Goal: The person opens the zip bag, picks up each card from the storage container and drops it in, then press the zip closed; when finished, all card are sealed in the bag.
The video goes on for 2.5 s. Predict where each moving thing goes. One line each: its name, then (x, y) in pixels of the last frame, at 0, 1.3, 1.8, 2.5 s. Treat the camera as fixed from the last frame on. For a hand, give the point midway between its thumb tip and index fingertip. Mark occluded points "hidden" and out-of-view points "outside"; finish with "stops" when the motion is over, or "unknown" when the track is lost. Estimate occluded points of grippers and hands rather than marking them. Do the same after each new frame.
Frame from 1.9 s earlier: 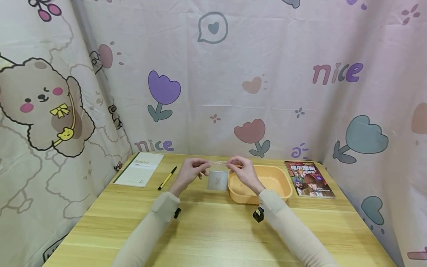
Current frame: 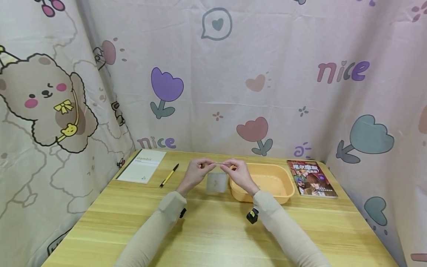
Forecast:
left hand: (212, 166) (207, 165) (205, 162) (201, 168)
right hand: (216, 167) (219, 166) (220, 164) (229, 168)

